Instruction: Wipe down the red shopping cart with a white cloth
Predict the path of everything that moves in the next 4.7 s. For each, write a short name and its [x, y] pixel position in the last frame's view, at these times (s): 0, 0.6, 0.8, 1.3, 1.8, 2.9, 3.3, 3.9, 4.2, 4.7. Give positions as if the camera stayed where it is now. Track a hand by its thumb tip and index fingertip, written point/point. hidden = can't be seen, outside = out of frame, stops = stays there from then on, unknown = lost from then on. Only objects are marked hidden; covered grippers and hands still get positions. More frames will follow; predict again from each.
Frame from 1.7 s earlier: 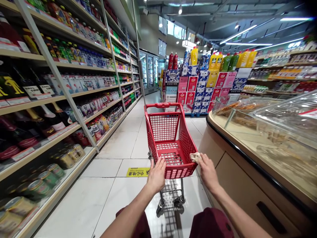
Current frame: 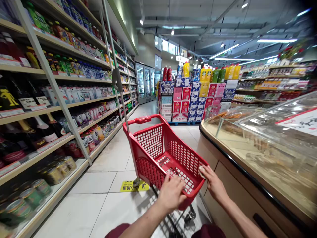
red shopping cart: [166, 159] [161, 165] [160, 164] [161, 164] [160, 165] [162, 178] [162, 179] [166, 175] stops
white cloth: [202, 171] [203, 177] [177, 168] [185, 165] [193, 165] [128, 165] [149, 169] [202, 190] [201, 190] [187, 199]
left hand: [186, 194]/[184, 181] [163, 167]/[161, 165] [165, 170]/[165, 166] [164, 175]/[165, 164] [146, 175]/[150, 162] [112, 182]/[119, 163] [122, 181]/[126, 166] [139, 181]/[145, 166] [138, 182]/[145, 166] [137, 184]/[144, 168]
right hand: [211, 178]/[201, 169] [208, 186]/[201, 173] [186, 183]/[177, 170] [193, 175]/[184, 164] [192, 170]/[185, 160] [139, 177]/[130, 164] [165, 179]/[156, 168] [210, 195]/[204, 181] [204, 197]/[197, 184] [191, 200]/[185, 190]

